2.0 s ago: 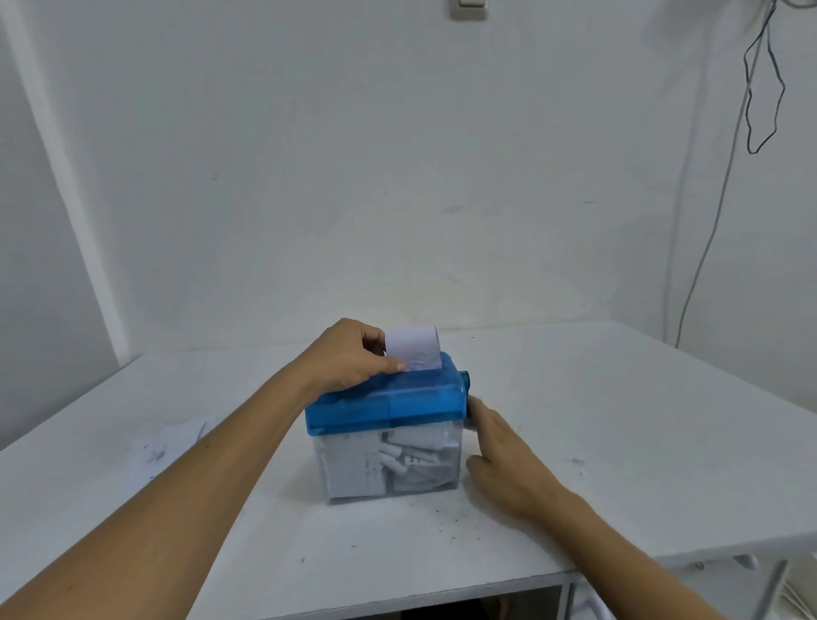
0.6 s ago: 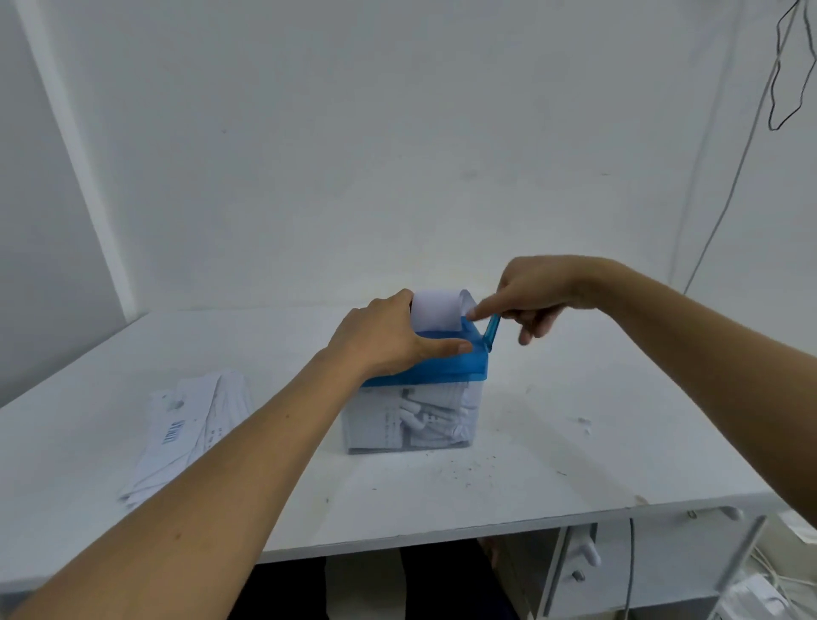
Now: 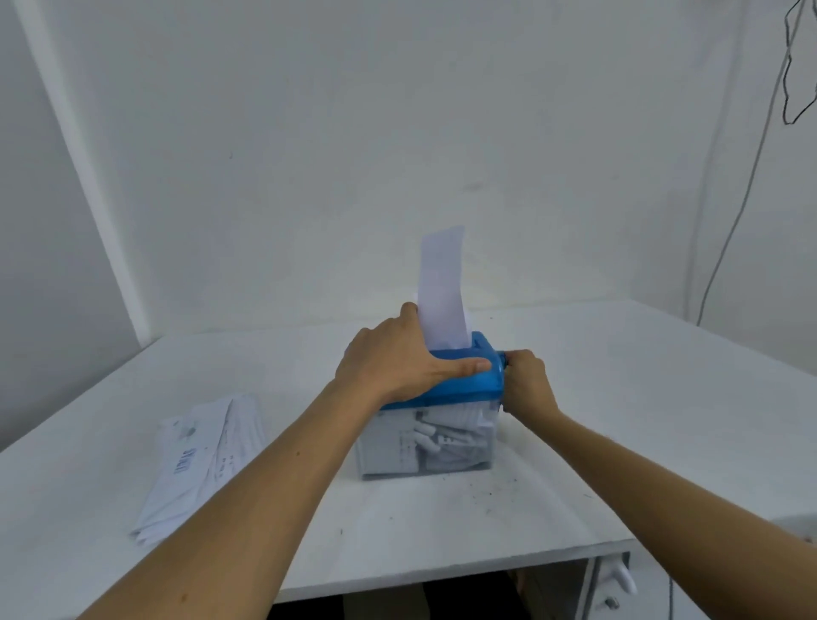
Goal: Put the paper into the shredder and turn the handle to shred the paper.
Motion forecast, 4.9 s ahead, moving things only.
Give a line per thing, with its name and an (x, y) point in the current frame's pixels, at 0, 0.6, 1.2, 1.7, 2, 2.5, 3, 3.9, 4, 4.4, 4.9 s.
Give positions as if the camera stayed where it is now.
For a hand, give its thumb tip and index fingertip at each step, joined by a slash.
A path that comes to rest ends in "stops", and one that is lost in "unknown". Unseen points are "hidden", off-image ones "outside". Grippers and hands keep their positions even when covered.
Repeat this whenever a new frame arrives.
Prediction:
blue shredder crank handle with white grip: (503, 359) (516, 349) (501, 357) (516, 396) (518, 336) (490, 335) (502, 402) (502, 355) (505, 360) (514, 399) (496, 325)
left hand: (489, 364)/(424, 329) (492, 363)/(431, 328) (489, 365)/(421, 322) (489, 365)/(418, 316) (492, 366)/(420, 317) (486, 363)/(424, 309) (490, 360)/(420, 306) (493, 363)/(435, 320) (491, 359)/(432, 318) (493, 358)/(443, 333) (490, 359)/(443, 335)
right hand: (494, 364)/(493, 387) (493, 341)/(538, 364) (486, 355)/(495, 379) (519, 386)/(531, 408) (496, 337)/(522, 354) (470, 306)/(487, 322) (499, 377)/(498, 415) (473, 312)/(487, 345) (482, 343)/(493, 376) (516, 382)/(514, 404) (480, 295)/(496, 309)

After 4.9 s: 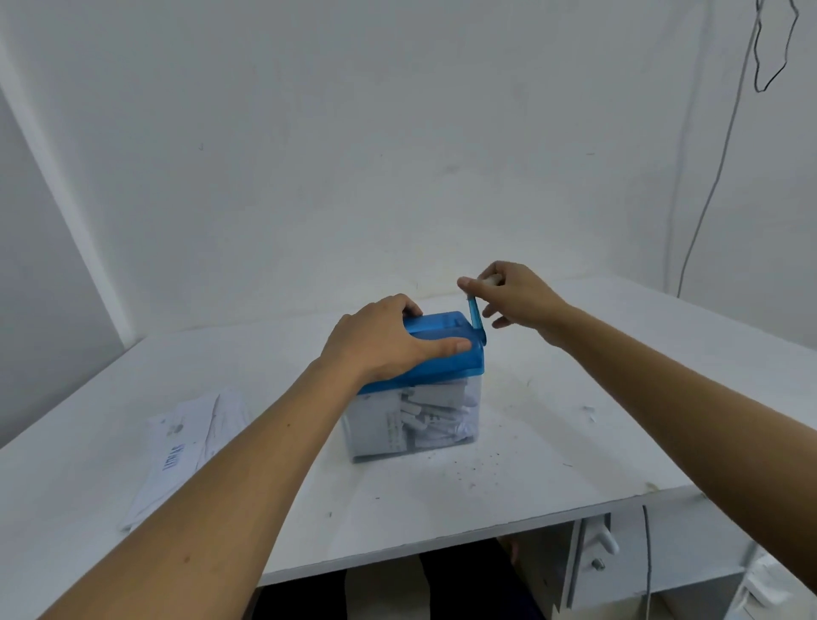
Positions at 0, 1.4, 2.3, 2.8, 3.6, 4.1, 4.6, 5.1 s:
white paper receipt with blue lettering: (174, 458) (174, 458) (159, 478) (168, 463) (163, 455) (165, 456) (170, 460) (167, 444)
left hand: (467, 338)/(422, 317) (171, 440)/(172, 433) (151, 477)/(161, 468) (155, 469)/(157, 483) (173, 472)/(169, 474) (173, 451)/(163, 491) (175, 446)/(134, 505) (100, 435)/(134, 488)
right hand: (457, 276)/(474, 289) (188, 408)/(198, 401) (150, 518)/(186, 468) (186, 470)/(182, 470) (197, 459)/(178, 447) (195, 463)/(184, 450) (189, 463)/(187, 436) (200, 433)/(187, 427)

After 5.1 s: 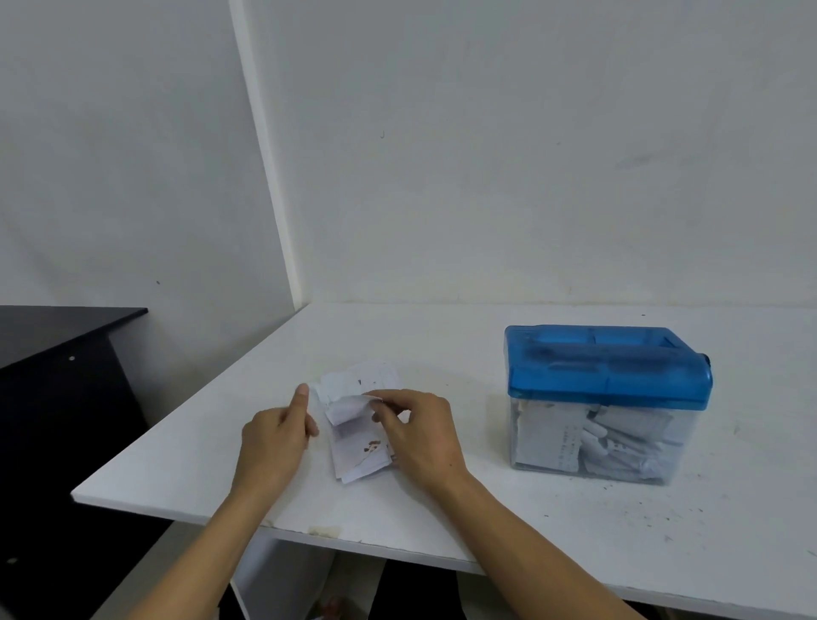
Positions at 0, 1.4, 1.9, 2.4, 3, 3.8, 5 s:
blue shredder crank handle with white grip: hidden (726, 375) (726, 375) (726, 375) (708, 400) (762, 384) (718, 425)
white paper receipt with blue lettering: (349, 404) (651, 264) (672, 308) (672, 312) (685, 317) (729, 316) (756, 305)
left hand: (301, 383)/(319, 435) (626, 300)/(615, 265) (619, 333)/(615, 308) (614, 335)/(614, 310) (626, 330)/(610, 329) (695, 371)/(633, 314) (701, 373)/(634, 323)
right hand: (376, 401)/(364, 393) (628, 287)/(633, 290) (646, 316)/(647, 315) (707, 380)/(687, 323) (667, 431)/(676, 379) (765, 433)/(788, 395) (702, 386)/(701, 446)

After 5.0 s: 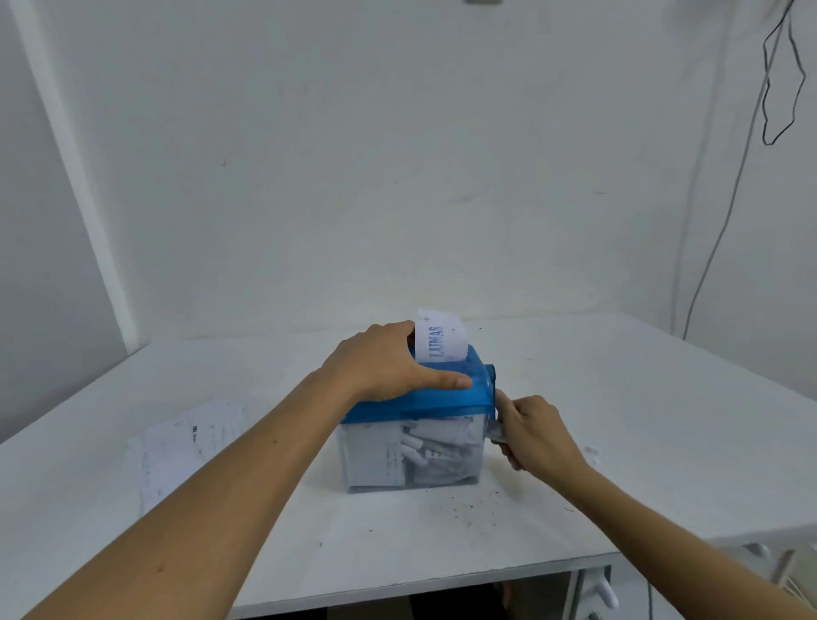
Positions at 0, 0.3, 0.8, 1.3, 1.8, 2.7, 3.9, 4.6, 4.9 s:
blue shredder crank handle with white grip: (494, 419) (505, 397) (489, 339) (491, 395) (504, 376) (496, 422) (493, 368) (501, 359) (484, 343)
left hand: (474, 379)/(439, 340) (473, 381)/(444, 342) (473, 380)/(448, 338) (473, 382)/(440, 352) (474, 385)/(437, 362) (475, 383)/(436, 366) (472, 383)/(436, 342) stops
right hand: (492, 387)/(495, 438) (487, 377)/(517, 425) (475, 272)/(487, 304) (476, 403)/(482, 416) (482, 352)/(517, 393) (491, 407)/(496, 435) (468, 331)/(485, 368) (491, 329)/(514, 366) (470, 307)/(480, 328)

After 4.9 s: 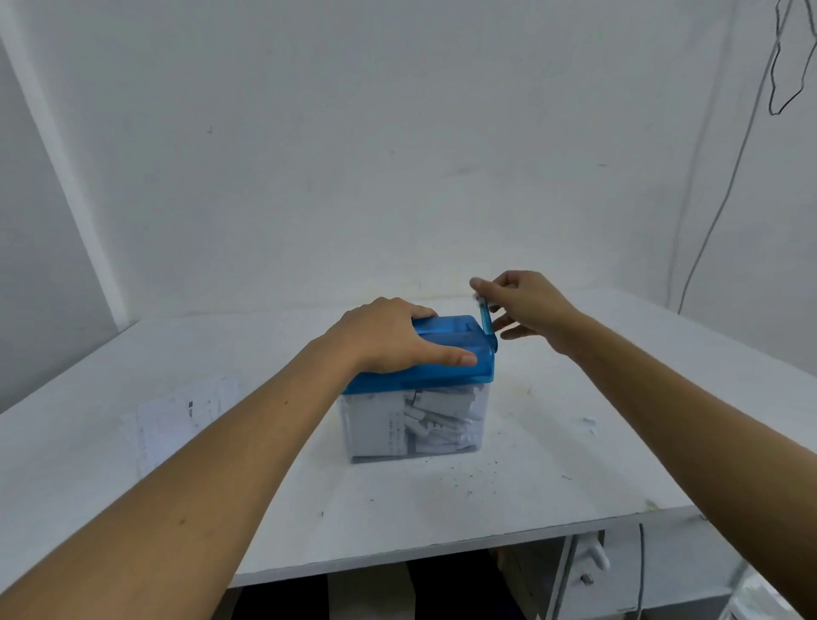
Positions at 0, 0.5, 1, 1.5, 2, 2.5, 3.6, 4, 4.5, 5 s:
blue shredder crank handle with white grip: (485, 314) (482, 318) (482, 318) (482, 318) (482, 318) (482, 318) (482, 318) (482, 318) (485, 327) (488, 335)
white paper receipt with orange marks: (188, 422) (188, 422) (188, 422) (188, 422) (184, 447) (196, 425) (346, 260) (424, 277) (439, 295) (441, 300)
left hand: (475, 357)/(438, 316) (453, 297)/(427, 300) (165, 419)/(163, 395) (153, 443)/(128, 416) (169, 448)/(155, 425) (153, 434)/(167, 430) (339, 260)/(361, 255) (426, 292)/(419, 266) (435, 314)/(437, 288) (433, 318)/(436, 294)
right hand: (471, 278)/(480, 301) (433, 262)/(435, 257) (226, 324)/(230, 316) (166, 458)/(224, 430) (218, 425)/(222, 421) (232, 417)/(216, 416) (361, 275)/(357, 250) (430, 302)/(431, 275) (445, 310)/(447, 294) (487, 365)/(471, 309)

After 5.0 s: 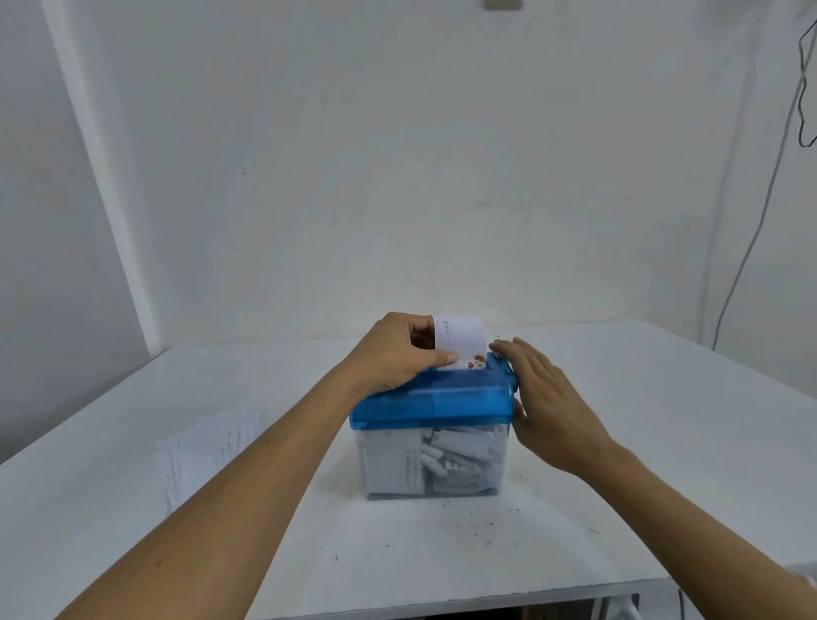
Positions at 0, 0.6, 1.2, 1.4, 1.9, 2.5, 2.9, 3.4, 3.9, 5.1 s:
blue shredder crank handle with white grip: (508, 373) (513, 397) (525, 407) (524, 388) (517, 356) (520, 413) (538, 416) (514, 351) (519, 404) (516, 373)
white paper receipt with orange marks: (460, 343) (464, 349) (463, 361) stops
left hand: (452, 356)/(455, 331) (464, 386)/(456, 350) (485, 411)/(455, 374) (483, 409)/(455, 374) (488, 421)/(466, 373) (490, 410)/(465, 366) (489, 416)/(462, 372) (490, 412)/(464, 365) (491, 412)/(460, 371) (491, 412)/(462, 376)
right hand: (508, 404)/(491, 346) (477, 431)/(481, 397) (528, 445)/(543, 428) (530, 430)/(554, 414) (479, 314)/(514, 333) (514, 405)/(514, 431) (517, 403)/(529, 422) (496, 290)/(514, 318) (511, 425)/(514, 433) (500, 372)/(510, 388)

